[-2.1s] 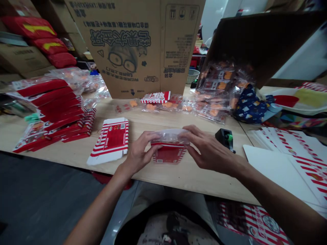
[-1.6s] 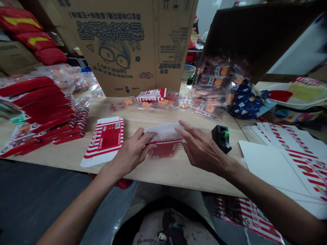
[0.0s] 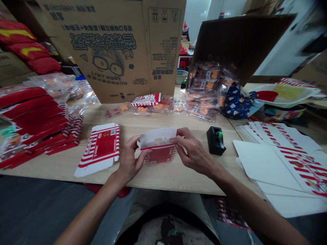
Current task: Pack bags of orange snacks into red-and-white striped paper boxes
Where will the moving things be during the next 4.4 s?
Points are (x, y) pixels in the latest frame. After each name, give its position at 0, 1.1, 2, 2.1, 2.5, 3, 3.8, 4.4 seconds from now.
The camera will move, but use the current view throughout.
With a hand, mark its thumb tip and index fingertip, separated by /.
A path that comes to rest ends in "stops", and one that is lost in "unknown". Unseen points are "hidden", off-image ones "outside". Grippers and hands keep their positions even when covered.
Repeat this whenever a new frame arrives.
red-and-white striped paper box: (160, 150) (162, 151) (162, 158) (162, 158) (163, 158) (168, 158) (195, 170) (188, 143)
left hand: (149, 149)/(142, 137) (163, 152)/(158, 131) (152, 146)/(148, 139) (153, 147)/(150, 140) (155, 149)/(158, 146) (155, 162)/(157, 156) (188, 147)/(195, 146) (185, 140)/(187, 140)
right hand: (179, 145)/(170, 145) (176, 145)/(161, 135) (171, 147)/(168, 148) (172, 148)/(171, 152) (181, 152)/(172, 144) (184, 157)/(176, 153) (222, 143)/(222, 145) (219, 151)/(225, 155)

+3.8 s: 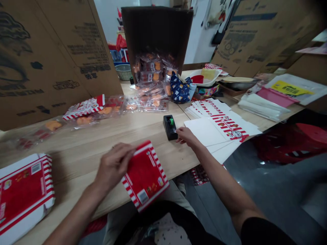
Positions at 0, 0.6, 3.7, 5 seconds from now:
red-and-white striped paper box: (145, 176) (132, 150) hidden hidden
red-and-white striped paper box: (20, 194) (20, 194) (20, 194) (88, 181)
left hand: (133, 155)/(139, 150) (128, 148)/(131, 146) outside (39, 194)/(51, 179)
right hand: (174, 132)/(175, 134) (173, 140)/(177, 142) unknown

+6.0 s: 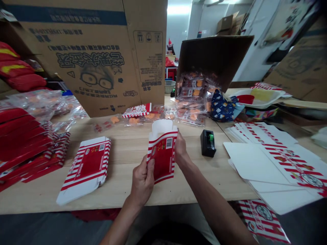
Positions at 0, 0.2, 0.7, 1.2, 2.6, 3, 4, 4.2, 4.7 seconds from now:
red-and-white striped paper box: (162, 154) (164, 146) (162, 159) (161, 178) (163, 197) (161, 198) (170, 155) stops
left hand: (154, 161)/(159, 154) (161, 164)/(162, 157) (151, 158)/(152, 157) (149, 156)/(148, 148) (154, 163)/(155, 160) (153, 168)/(155, 166) (170, 155)/(176, 150) (170, 155)/(175, 150) (169, 157)/(170, 156)
right hand: (176, 125)/(168, 136) (175, 123)/(171, 135) (174, 134)/(172, 135) (173, 153)/(171, 148) (170, 161)/(173, 160) (172, 167)/(172, 170) (213, 145)/(213, 146) (215, 144)/(218, 146) (214, 156)/(215, 158)

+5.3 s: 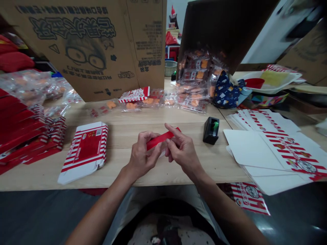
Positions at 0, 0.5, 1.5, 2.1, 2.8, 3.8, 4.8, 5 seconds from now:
red-and-white striped paper box: (161, 142) (158, 137) (145, 146) (139, 154) hidden (154, 189) (156, 187) (157, 186)
clear bag of orange snacks: hidden hidden (190, 99) (174, 140) (175, 89) (155, 130) (153, 124) (150, 122)
left hand: (160, 146)/(155, 137) (153, 140)/(161, 132) (169, 138)/(166, 134) (154, 143)/(147, 138) unknown
right hand: (165, 141)/(164, 125) (159, 138)/(162, 117) (184, 110)/(186, 105) (170, 129)/(175, 117) (186, 93)/(188, 91) (163, 125)/(160, 116) (161, 120)/(161, 115) (161, 118)/(159, 114)

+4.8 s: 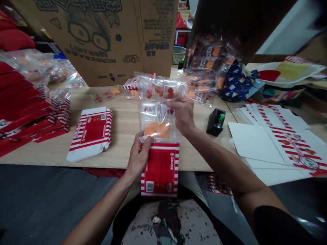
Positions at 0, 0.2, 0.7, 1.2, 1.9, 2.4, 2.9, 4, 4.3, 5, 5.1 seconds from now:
red-and-white striped paper box: (159, 169) (160, 168) (160, 172) (159, 172) (157, 174) (154, 134) (156, 134) (158, 131) (159, 129) (156, 132) (156, 132)
clear bag of orange snacks: (158, 109) (156, 106) (165, 118) (159, 125) (155, 141) (153, 120) (155, 125) (158, 121) (158, 119) hidden hidden
right hand: (167, 105)/(167, 100) (167, 103)/(166, 98) (174, 115)/(175, 108) (166, 125)/(162, 122) (165, 134)/(160, 135) (173, 124)/(159, 117) (178, 133)/(163, 128) (176, 128)/(168, 120) (176, 119)/(171, 114) (172, 125)/(163, 120) (170, 124)/(162, 118)

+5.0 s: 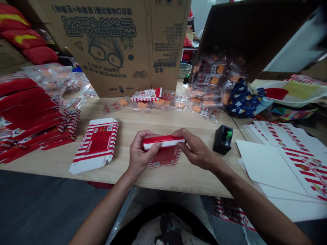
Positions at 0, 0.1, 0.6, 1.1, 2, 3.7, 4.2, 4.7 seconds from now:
red-and-white striped paper box: (163, 151) (163, 151) (165, 153) (183, 149) (204, 155) outside outside outside
left hand: (161, 144)/(155, 137) (161, 143)/(153, 134) (155, 148)/(159, 146) (176, 142)/(182, 139) (191, 151)/(194, 150) outside outside (90, 153)/(83, 157)
right hand: (180, 144)/(171, 138) (178, 143)/(170, 136) (183, 150)/(177, 147) (202, 141)/(197, 130) unknown

